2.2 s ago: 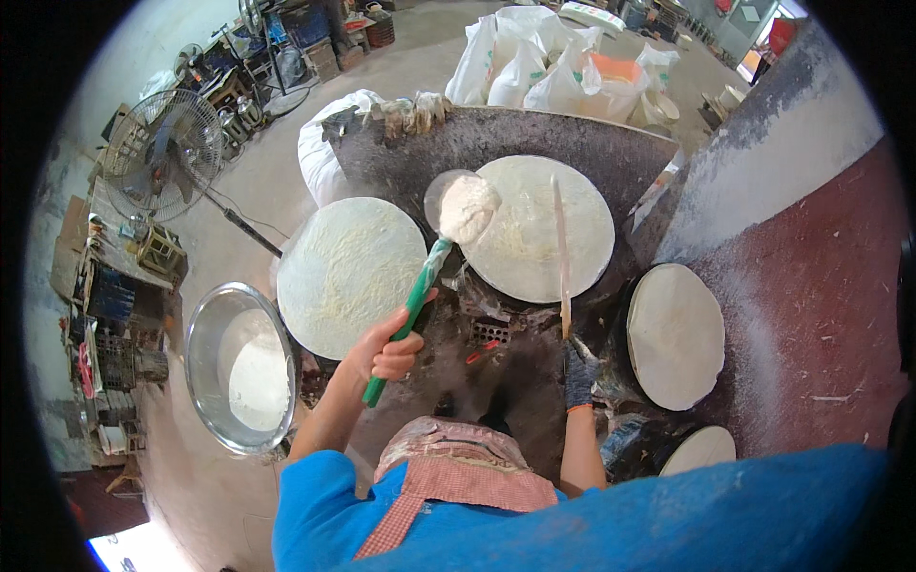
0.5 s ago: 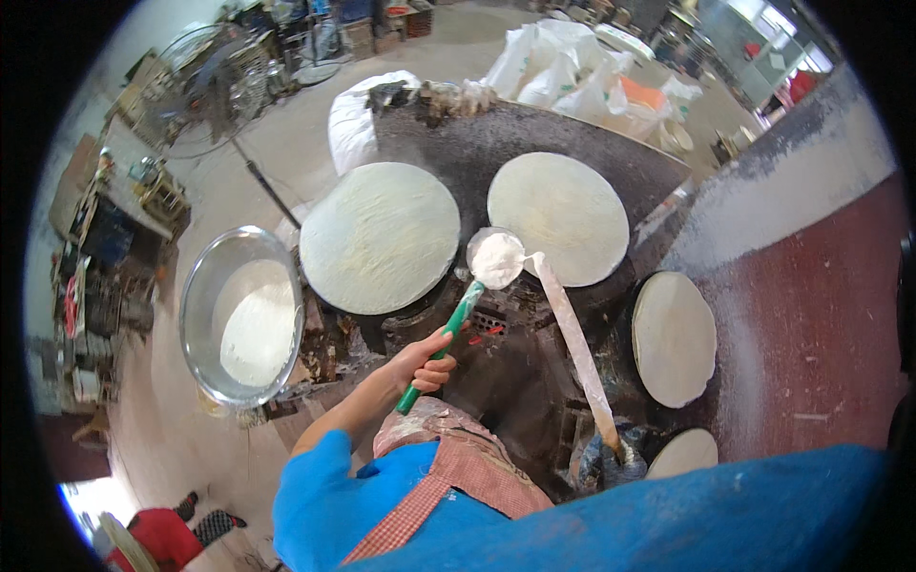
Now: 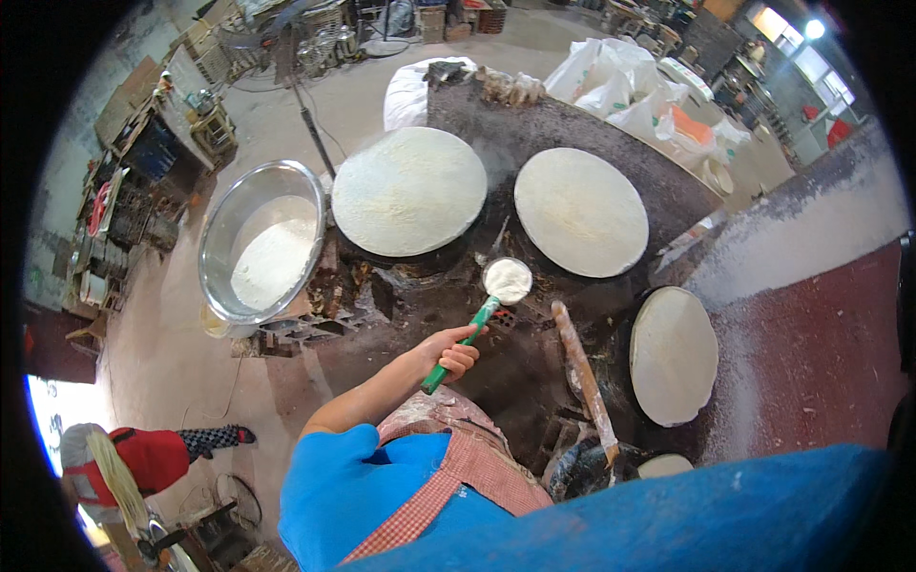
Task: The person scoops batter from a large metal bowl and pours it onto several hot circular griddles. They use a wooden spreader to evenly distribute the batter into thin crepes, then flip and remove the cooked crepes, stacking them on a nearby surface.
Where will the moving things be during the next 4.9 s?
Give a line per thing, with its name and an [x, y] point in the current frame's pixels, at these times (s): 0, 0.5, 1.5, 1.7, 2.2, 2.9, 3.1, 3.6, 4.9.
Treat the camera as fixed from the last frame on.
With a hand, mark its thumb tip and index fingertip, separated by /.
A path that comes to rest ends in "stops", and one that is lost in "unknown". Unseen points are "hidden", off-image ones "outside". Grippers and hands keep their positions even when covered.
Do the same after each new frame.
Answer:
green-handled metal ladle: [484, 315] [478, 323] [452, 363] [444, 365] [444, 350] [485, 362] [509, 389] [531, 445] [500, 318]
long wooden spreader stick: [585, 382] [538, 402] [535, 378] [533, 378] [525, 374] [501, 426] [531, 462] [581, 517] [627, 257]
left hand: [471, 327]/[488, 328] [448, 352]/[462, 344] [436, 393]/[447, 387] [432, 396]/[442, 390] [429, 391]/[437, 377] [443, 366]/[459, 367] [466, 393]/[483, 396] [488, 454]/[505, 454] [474, 326]/[483, 328]
right hand: [615, 463]/[624, 455] [531, 475]/[540, 476] [568, 388]/[571, 389] [567, 388]/[572, 386] [558, 404]/[559, 400] [454, 499]/[459, 499] [461, 509]/[470, 508] [508, 542]/[512, 541] [624, 311]/[627, 314]

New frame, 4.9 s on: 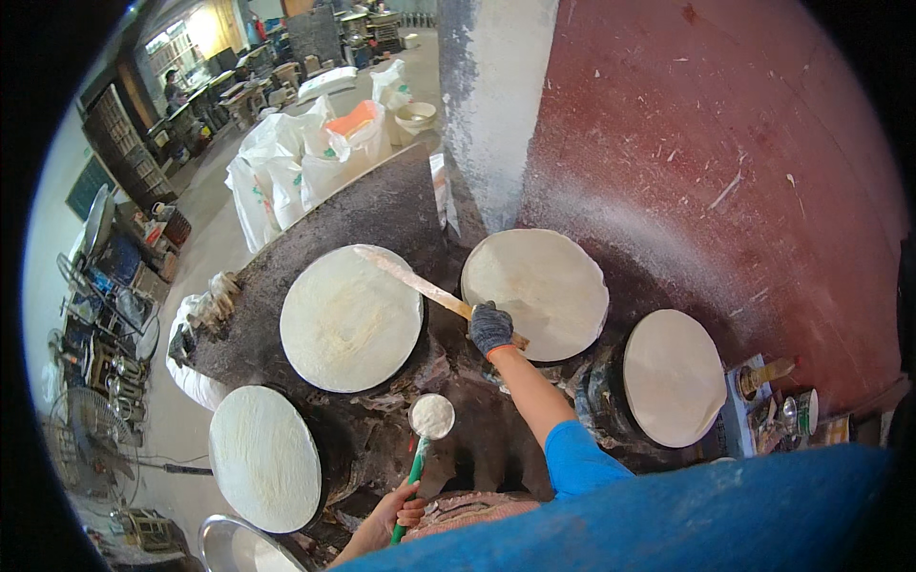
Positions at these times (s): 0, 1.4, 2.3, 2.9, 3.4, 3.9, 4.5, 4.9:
green-handled metal ladle: [419, 456] [534, 483] [603, 528] [535, 562] outside outside hidden outside
long wooden spreader stick: [426, 287] hidden outside outside outside [341, 568] outside outside
large thin round crepe: [535, 293] [764, 381] [752, 542] hidden hidden hidden hidden hidden
left hand: [415, 484]/[421, 476] [529, 500]/[536, 495] [589, 549]/[592, 541] outside outside outside unknown
right hand: [475, 318]/[481, 315] [803, 443]/[799, 444] outside [648, 430]/[646, 422] [341, 557]/[342, 545] [365, 557]/[364, 544] outside/[219, 568] [319, 569]/[319, 559]

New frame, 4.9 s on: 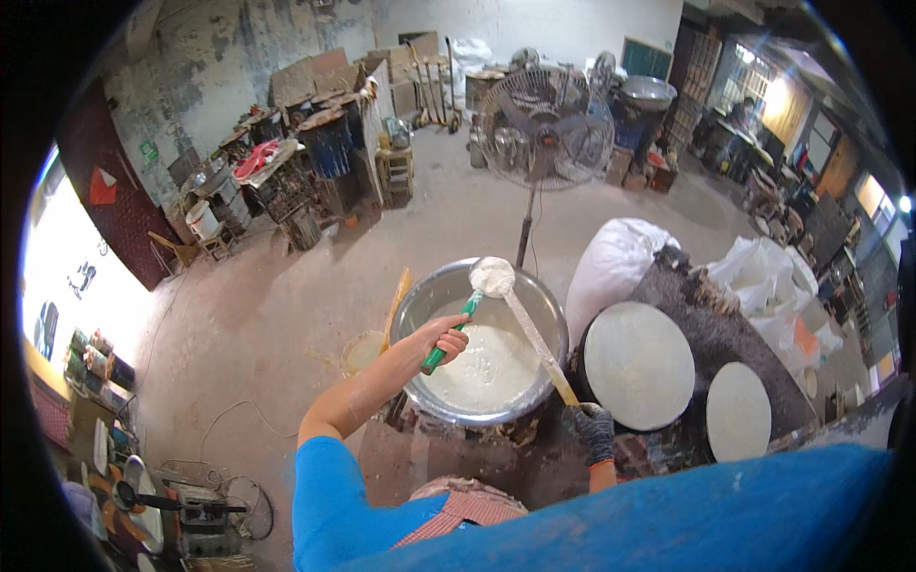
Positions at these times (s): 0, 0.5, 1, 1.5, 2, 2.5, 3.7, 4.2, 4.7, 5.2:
green-handled metal ladle: [471, 305] [486, 314] [604, 357] [738, 525] [765, 519] [774, 496] [717, 489] [709, 489] [703, 485] [692, 483]
long wooden spreader stick: [542, 350] [554, 378] [619, 432] outside outside [751, 542] [737, 561] [750, 529] [739, 518] [728, 521]
left hand: [462, 311]/[471, 315] [471, 332]/[482, 334] [576, 379]/[589, 378] [727, 522]/[732, 533] [746, 520]/[760, 514] [753, 499]/[770, 489] [691, 498]/[710, 484] [683, 501]/[700, 486] [679, 503]/[691, 481] [667, 503]/[680, 482]
right hand: [574, 408]/[578, 406] [575, 438]/[583, 437] [607, 513]/[614, 509] outside outside [720, 566]/[719, 568] [718, 570]/[719, 567] [727, 570]/[726, 568] [724, 565]/[722, 563] outside/[717, 569]

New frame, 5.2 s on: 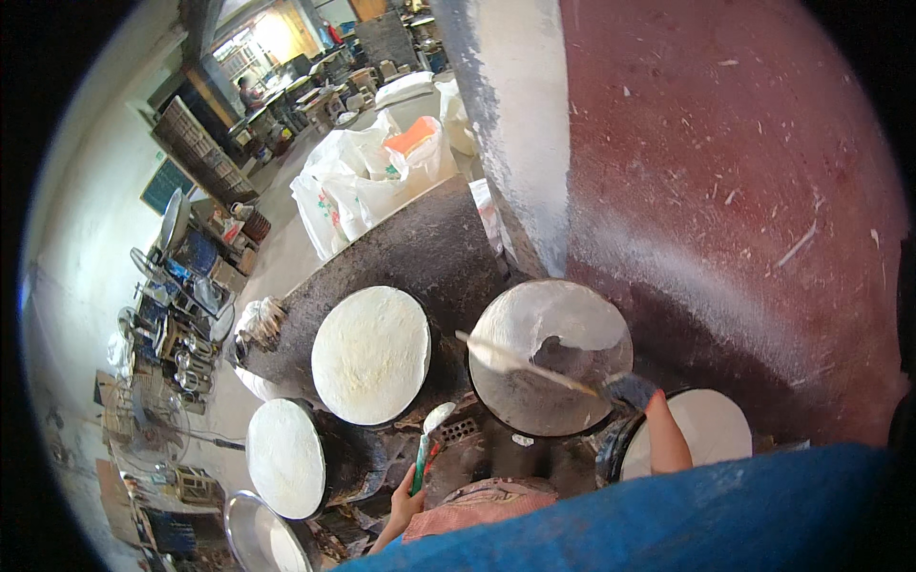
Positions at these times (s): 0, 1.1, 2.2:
green-handled metal ladle: [425, 446] [408, 460] [360, 475]
long wooden spreader stick: [532, 368] [600, 433] [566, 415]
left hand: [425, 493]/[412, 466] [400, 505]/[396, 478] [358, 517]/[368, 492]
right hand: [607, 390]/[603, 388] [654, 476]/[649, 467] [555, 471]/[561, 465]

